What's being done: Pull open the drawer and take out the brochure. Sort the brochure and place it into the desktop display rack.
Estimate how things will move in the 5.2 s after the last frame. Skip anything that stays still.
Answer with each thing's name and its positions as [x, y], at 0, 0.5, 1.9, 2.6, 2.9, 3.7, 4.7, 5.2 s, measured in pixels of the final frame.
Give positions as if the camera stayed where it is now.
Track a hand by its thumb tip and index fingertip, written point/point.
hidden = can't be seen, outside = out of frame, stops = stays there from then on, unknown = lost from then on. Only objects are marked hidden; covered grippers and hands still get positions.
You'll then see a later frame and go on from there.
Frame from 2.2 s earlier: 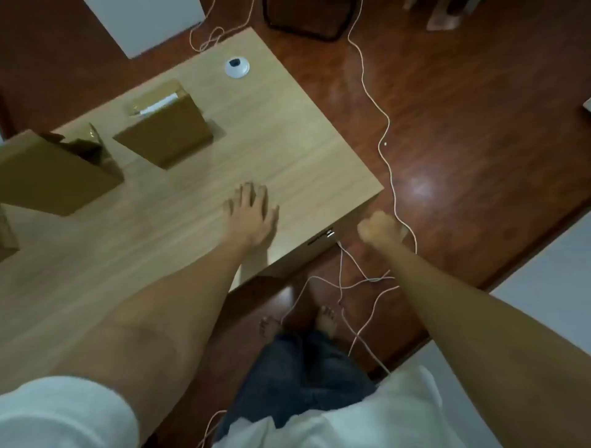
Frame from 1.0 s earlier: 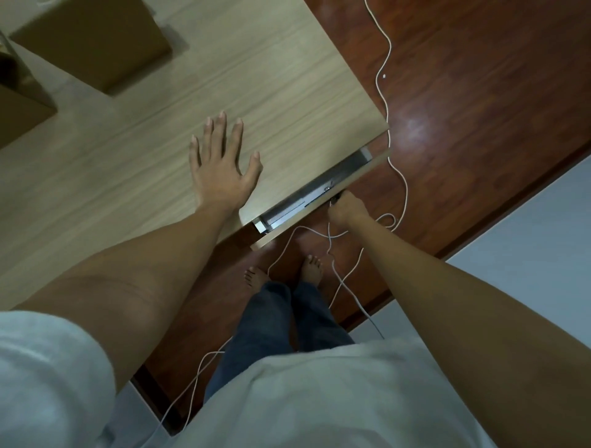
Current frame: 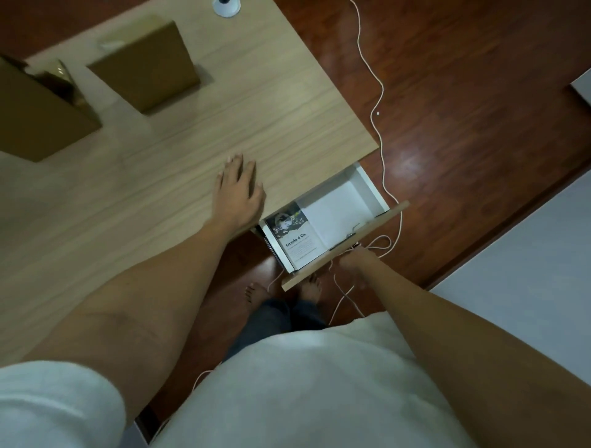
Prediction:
wooden desk drawer: [329, 224] outside stops
stack of assorted brochures: [295, 236] [295, 236] [317, 230] [370, 208] [415, 156] [506, 54] outside outside
left hand: [259, 182]/[250, 159] [273, 214]/[283, 213] [306, 228]/[307, 234] [364, 201]/[366, 195] [410, 140]/[417, 144] [490, 26]/[499, 40] outside outside
right hand: [340, 264]/[343, 266] [321, 221]/[327, 230] [327, 227]/[326, 231] [383, 204]/[376, 203] [436, 152]/[425, 154] [522, 50]/[517, 57] outside outside

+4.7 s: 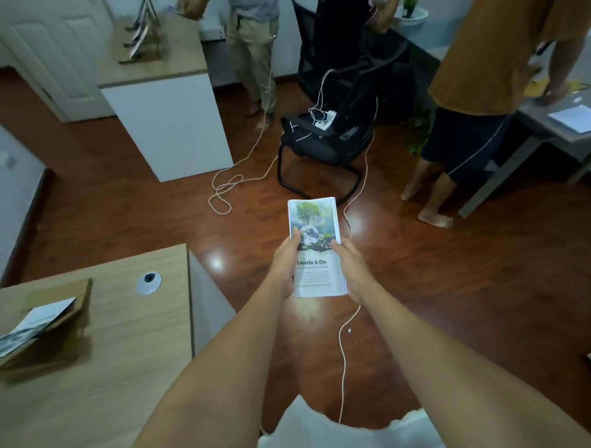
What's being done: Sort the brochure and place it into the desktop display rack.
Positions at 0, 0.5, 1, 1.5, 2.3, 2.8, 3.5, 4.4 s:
stack of assorted brochures: [317, 248] [293, 206] [232, 168] [179, 139] [77, 159] [6, 203] outside outside
left hand: [300, 229]/[313, 236] [275, 193]/[286, 200] [214, 156]/[229, 163] [161, 128]/[177, 136] [45, 159]/[73, 156] outside outside outside
right hand: [329, 243]/[325, 245] [304, 196]/[303, 202] [240, 162]/[238, 166] [185, 131]/[183, 135] [79, 152]/[79, 154] [1, 193]/[8, 199] outside outside

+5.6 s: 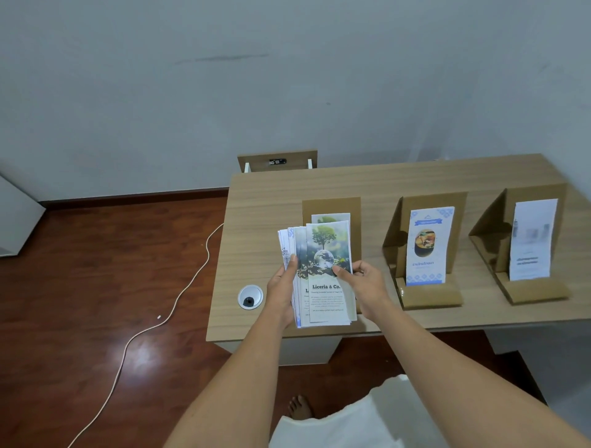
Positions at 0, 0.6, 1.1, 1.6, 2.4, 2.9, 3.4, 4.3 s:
stack of assorted brochures: [319, 275] [328, 276] [324, 275] [318, 278] [322, 281] [319, 283] [303, 282] [308, 281]
left hand: [299, 259]/[306, 261] [303, 262]/[313, 264] [301, 260]/[310, 266] [293, 260]/[297, 265] [300, 262]/[298, 264] [297, 264]/[294, 265] [293, 259]/[290, 262] [301, 260]/[297, 263]
right hand: [332, 268]/[343, 272] [344, 269]/[349, 269] [338, 267]/[341, 266] [328, 272]/[331, 262] [328, 281]/[341, 244] [336, 269]/[339, 264] stops

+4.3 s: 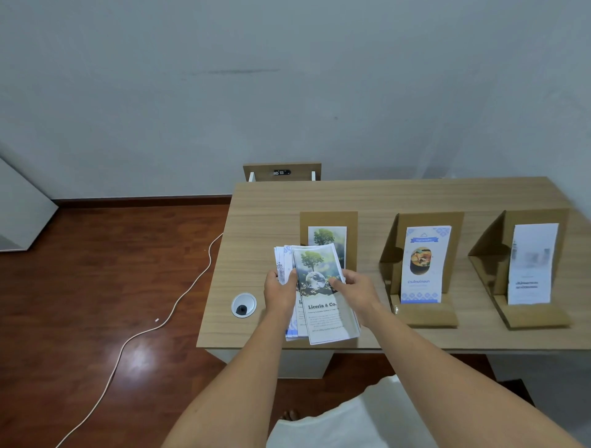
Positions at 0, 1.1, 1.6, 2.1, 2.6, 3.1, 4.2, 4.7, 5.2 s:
stack of assorted brochures: [300, 293] [268, 281] [268, 277] [272, 279] [284, 276] [268, 282] [218, 305] [233, 298] [249, 289]
green tree brochure: [325, 294] [327, 252] [323, 261] stops
green tree brochure: hidden [273, 280] [274, 277] [278, 279] [290, 274] [274, 280] [267, 276] [260, 287] [260, 287]
left hand: [294, 271]/[290, 274] [253, 263]/[248, 267] [254, 259]/[250, 262] [258, 262]/[254, 266] [268, 259]/[264, 265] [249, 273]/[254, 270] [200, 296]/[202, 293] [217, 288]/[218, 286] [222, 269]/[237, 270]
right hand: [331, 279]/[330, 276] [345, 246]/[344, 247] [344, 255]/[344, 260] [344, 258]/[345, 263] [326, 244]/[326, 255] [277, 276]/[286, 279] [279, 273]/[282, 262] [262, 264]/[262, 271] [258, 279]/[267, 277]

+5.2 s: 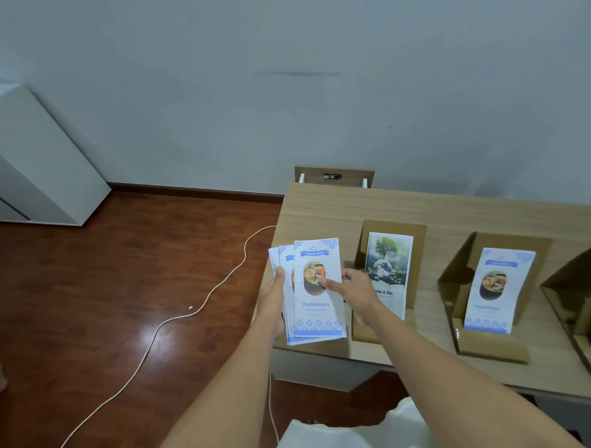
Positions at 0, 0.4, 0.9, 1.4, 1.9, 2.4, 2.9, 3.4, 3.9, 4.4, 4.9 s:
stack of assorted brochures: [309, 291] [346, 291] [433, 298] [500, 319] [511, 319] [496, 315] [482, 303] [474, 301] [474, 306] [445, 294] [451, 304]
left hand: [284, 267]/[297, 271] [331, 270]/[331, 272] [412, 271]/[412, 274] [481, 286]/[477, 292] [480, 285]/[479, 291] [465, 281]/[463, 286] [451, 273]/[450, 279] [443, 271]/[447, 275] [444, 275]/[447, 279] [440, 266]/[441, 270] [450, 270]/[445, 273]
right hand: [320, 282]/[329, 282] [358, 278]/[358, 281] [451, 285]/[454, 276] [522, 308]/[516, 298] [532, 308]/[527, 300] [525, 299]/[520, 293] [517, 290]/[516, 286] [498, 285]/[499, 276] [489, 287]/[482, 276] [507, 274]/[500, 276] [496, 275]/[488, 275]

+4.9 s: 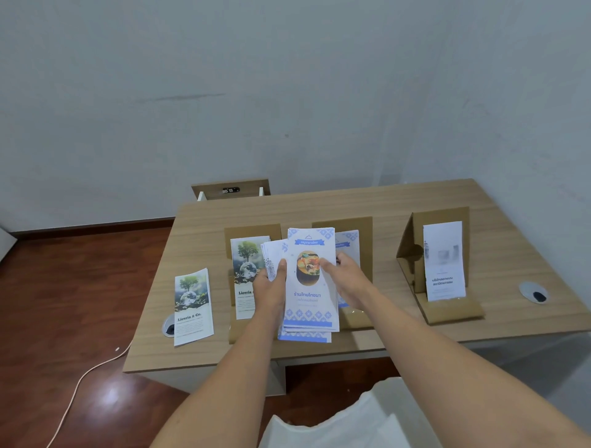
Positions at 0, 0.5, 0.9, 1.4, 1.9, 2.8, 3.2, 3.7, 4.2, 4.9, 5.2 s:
stack of assorted brochures: [290, 291] [286, 289] [285, 288] [285, 288] [287, 288] [290, 287] [279, 295] [223, 310] [161, 303] [130, 303] [134, 301]
blue food brochures: [311, 279] [321, 275] [341, 260] [347, 264] stops
blue food brochures: hidden hidden [290, 290] [290, 289] [292, 289] [294, 287] [286, 297] [233, 309] [175, 301] [195, 296] [191, 301]
left hand: [283, 261]/[286, 264] [277, 262]/[279, 266] [266, 262]/[268, 264] [267, 262]/[268, 265] [270, 263]/[272, 266] [271, 261]/[273, 265] [260, 272]/[266, 274] [198, 294]/[207, 294] [141, 290]/[149, 291] [116, 287]/[121, 289] [123, 284]/[130, 286]
right hand: [320, 258]/[320, 258] [332, 252]/[327, 259] [357, 246]/[356, 248] [365, 252]/[364, 255] [360, 254]/[359, 257] [323, 286]/[320, 291] [298, 283]/[303, 279] [242, 290]/[242, 292] [182, 280]/[181, 285] [203, 276]/[205, 280] [197, 283]/[207, 278]

